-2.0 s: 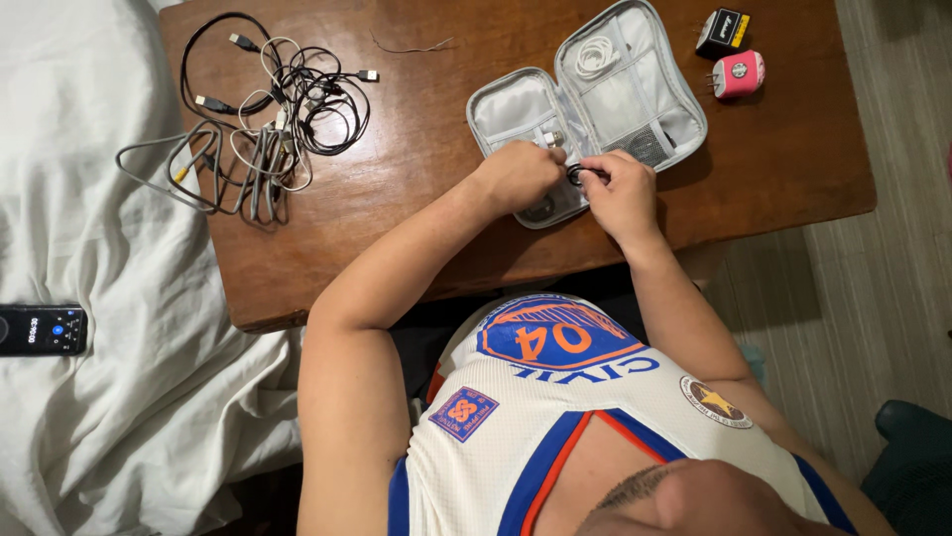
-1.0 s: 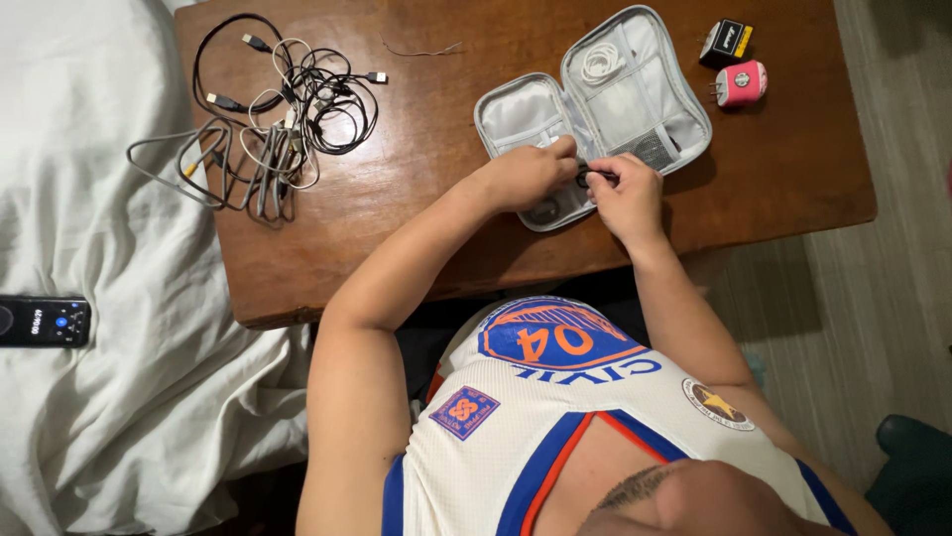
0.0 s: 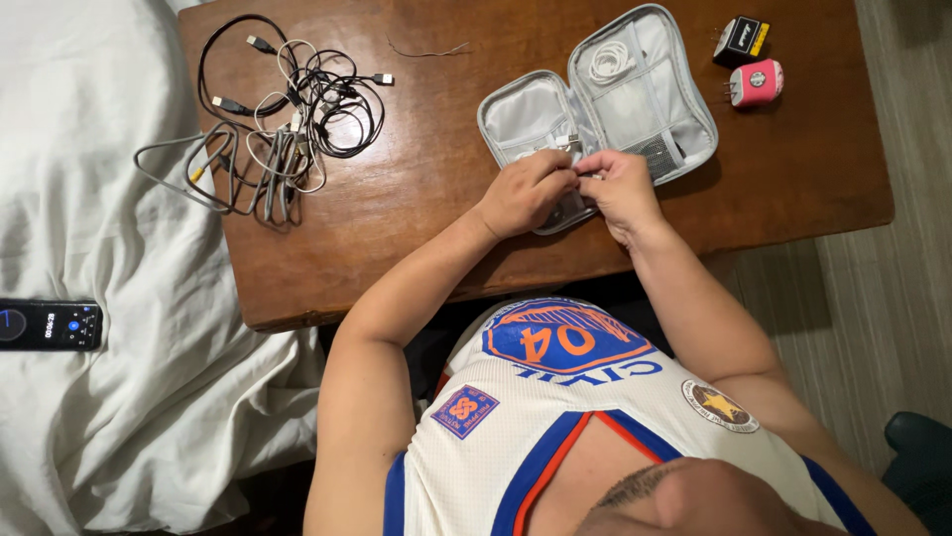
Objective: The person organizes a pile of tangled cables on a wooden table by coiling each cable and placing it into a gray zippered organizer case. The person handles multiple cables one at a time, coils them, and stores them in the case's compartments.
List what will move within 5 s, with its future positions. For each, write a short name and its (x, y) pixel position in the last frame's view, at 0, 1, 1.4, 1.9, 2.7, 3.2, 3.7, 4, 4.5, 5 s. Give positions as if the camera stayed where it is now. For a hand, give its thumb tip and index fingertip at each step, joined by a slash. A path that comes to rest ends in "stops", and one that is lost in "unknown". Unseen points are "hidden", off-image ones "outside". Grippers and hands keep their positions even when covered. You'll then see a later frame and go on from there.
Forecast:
short black cable: (582, 176) hidden hidden hidden hidden hidden (540, 220) stops
black USB cable: (347, 89) (347, 89) (347, 89) (347, 89) (347, 89) (347, 89) (347, 89) (347, 89) (321, 85) (302, 90)
left hand: (569, 192)/(572, 178) (566, 192)/(573, 176) (565, 195)/(576, 178) (563, 197)/(572, 179) (558, 233)/(553, 185) (548, 239)/(547, 194) (446, 191)/(444, 186) (311, 111)/(294, 108) (297, 85)/(292, 95) (268, 82)/(280, 94)
right hand: (575, 180)/(575, 171) (578, 180)/(577, 172) (578, 188)/(574, 167) (576, 189)/(567, 183) (564, 188)/(566, 186) (570, 194)/(575, 185) (574, 206)/(578, 202) (572, 209)/(576, 205) (571, 210)/(574, 206) (565, 209)/(568, 204)

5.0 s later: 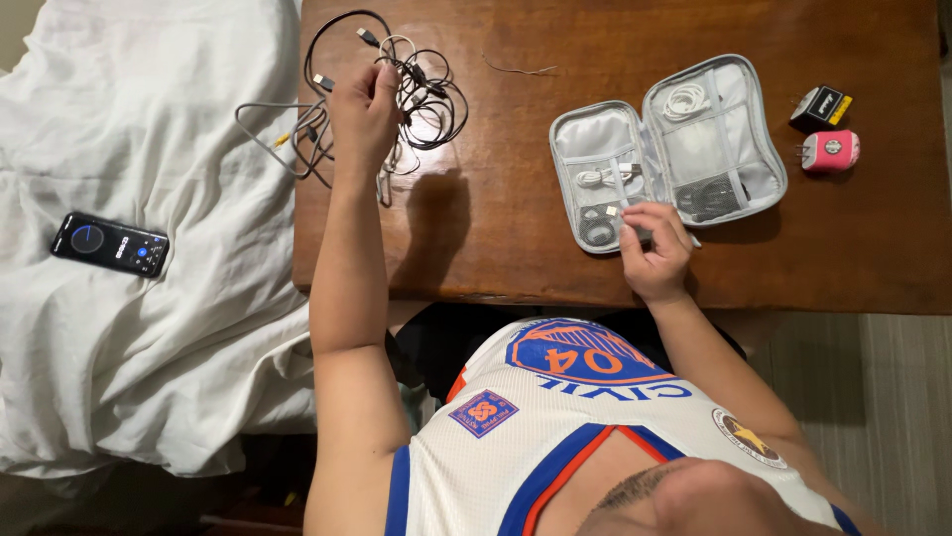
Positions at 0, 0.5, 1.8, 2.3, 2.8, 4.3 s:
black USB cable: (414, 80) (449, 125) (512, 152) (527, 172) (558, 185) (556, 183)
left hand: (390, 67)/(395, 80) (443, 122)/(443, 135) (454, 151)/(476, 135) (514, 155)/(517, 134) (551, 186)/(553, 169) (550, 191)/(559, 169)
right hand: (624, 223)/(628, 218) (506, 166)/(518, 126) (546, 173)/(547, 182) (548, 202)/(554, 209) (573, 203)/(578, 212) (572, 216)/(567, 225)

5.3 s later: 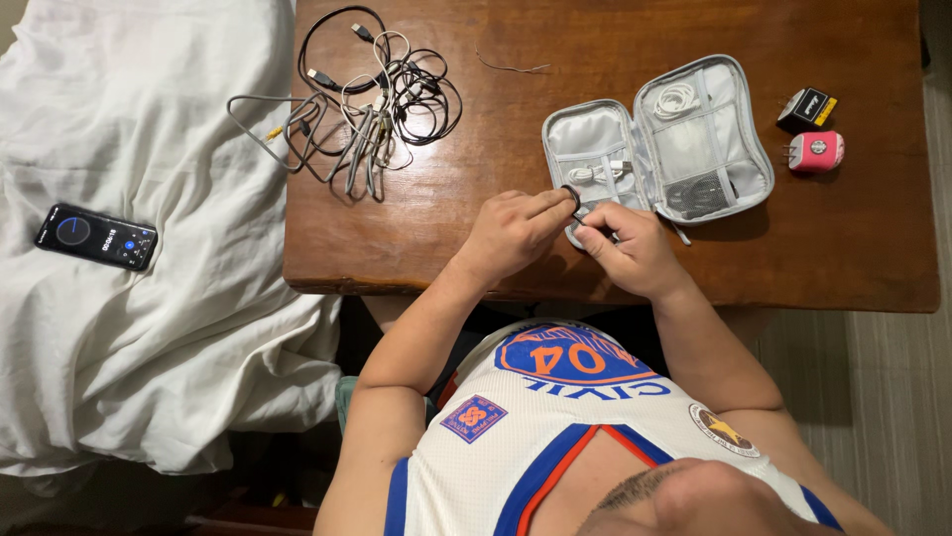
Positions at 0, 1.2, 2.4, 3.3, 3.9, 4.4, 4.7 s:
black USB cable: (574, 204) (590, 219) (620, 198) (643, 203) (644, 220) (632, 219) (629, 219)
left hand: (562, 222)/(572, 205) (573, 225)/(595, 223) (616, 193)/(621, 196) (626, 189)/(627, 184) (609, 226)/(625, 216) (609, 217)/(622, 205) (611, 215)/(620, 205)
right hand: (579, 233)/(585, 237) (572, 238)/(587, 198) (617, 210)/(616, 174) (650, 209)/(651, 190) (653, 220)/(653, 205) (638, 221)/(633, 211) (634, 223)/(625, 217)

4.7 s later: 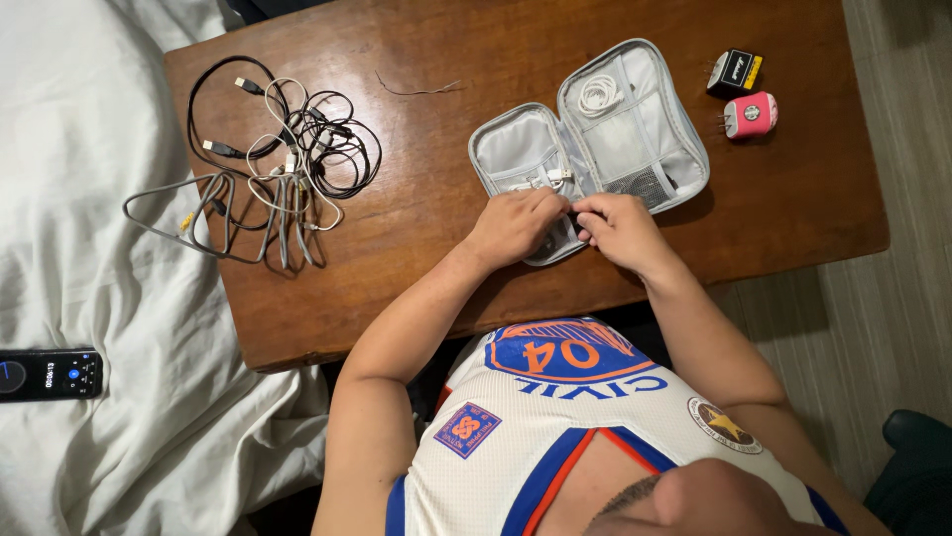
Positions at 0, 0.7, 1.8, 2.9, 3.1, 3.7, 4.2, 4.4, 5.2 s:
thin black looped cable: (344, 159) (344, 159) (344, 159) (344, 159) (344, 159) (336, 160) (372, 195) (373, 219) (375, 319)
short white USB cable: (312, 207) (312, 207) (312, 207) (312, 207) (312, 207) (312, 207) (312, 207) (312, 207) (358, 194)
left hand: (555, 220)/(561, 208) (556, 219)/(559, 209) (553, 217)/(555, 205) (529, 221)/(521, 216) (496, 221)/(490, 216) (422, 190)/(376, 158) (457, 227)/(421, 183) (460, 239)/(428, 198) (382, 196)/(371, 193)
right hand: (580, 216)/(571, 211) (577, 221)/(569, 218) (562, 232)/(568, 205) (561, 224)/(570, 206) (556, 218)/(567, 199) (534, 226)/(539, 210) stops

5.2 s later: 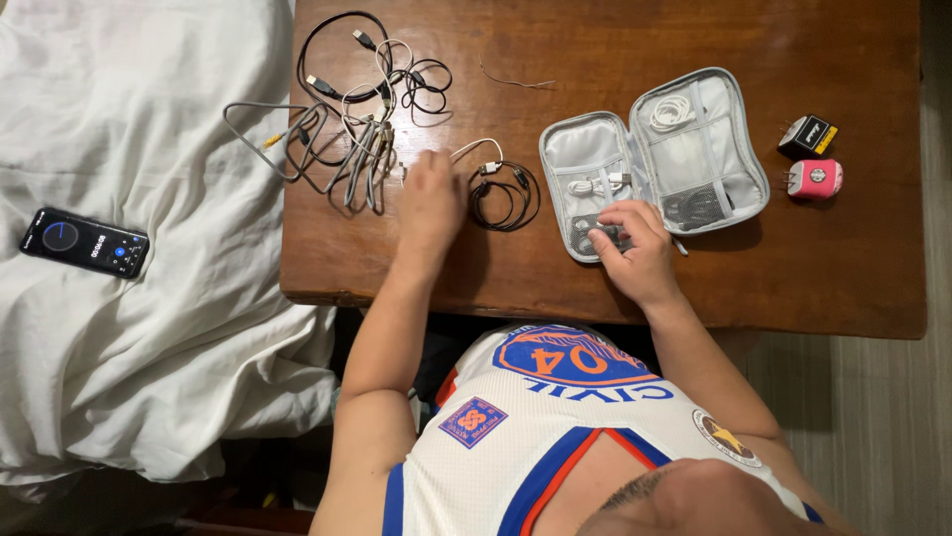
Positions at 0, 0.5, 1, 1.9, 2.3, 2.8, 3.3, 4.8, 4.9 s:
short white USB cable: (458, 153) (461, 154) (521, 180) (529, 177) (510, 160) (497, 184) (552, 191) (573, 220) (572, 216)
left hand: (462, 175)/(452, 170) (454, 161)/(449, 161) (504, 187)/(504, 181) (469, 191)/(485, 208) (450, 189)/(468, 175) (470, 143)/(475, 129) (528, 196)/(529, 190) (537, 219)/(534, 216) (537, 219)/(530, 214)
right hand: (593, 232)/(601, 221) (585, 230)/(594, 220) (514, 190)/(513, 161) (547, 163)/(542, 157) (555, 160)/(554, 155) (521, 220)/(529, 222) (555, 185)/(563, 192) (562, 229)/(569, 218) (569, 218)/(576, 209)

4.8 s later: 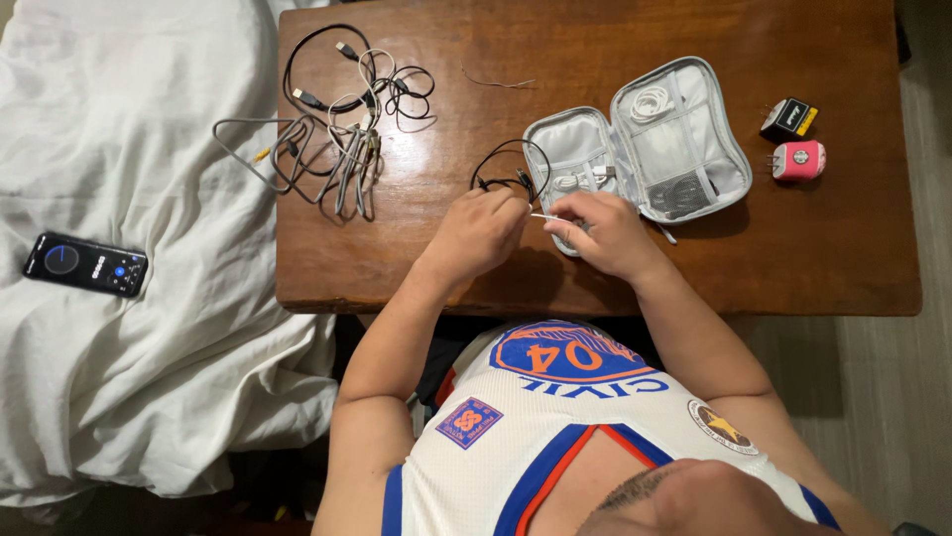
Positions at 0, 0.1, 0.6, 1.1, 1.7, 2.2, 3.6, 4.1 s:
short white USB cable: (541, 216) (539, 212) (537, 207) (549, 210) (560, 225) (566, 228) (577, 209) (591, 245)
left hand: (525, 218)/(522, 216) (526, 219)/(518, 214) (525, 214)/(540, 220) (547, 222)/(561, 215) (559, 245)/(570, 226) (557, 248)/(572, 231) (563, 213)/(573, 206) (584, 247)/(588, 238)
right hand: (551, 227)/(557, 216) (557, 216)/(563, 206) (546, 217)/(543, 210) (563, 234)/(548, 194) (571, 239)/(556, 209) (576, 242)/(570, 211) (581, 219)/(587, 203) (597, 253)/(597, 239)

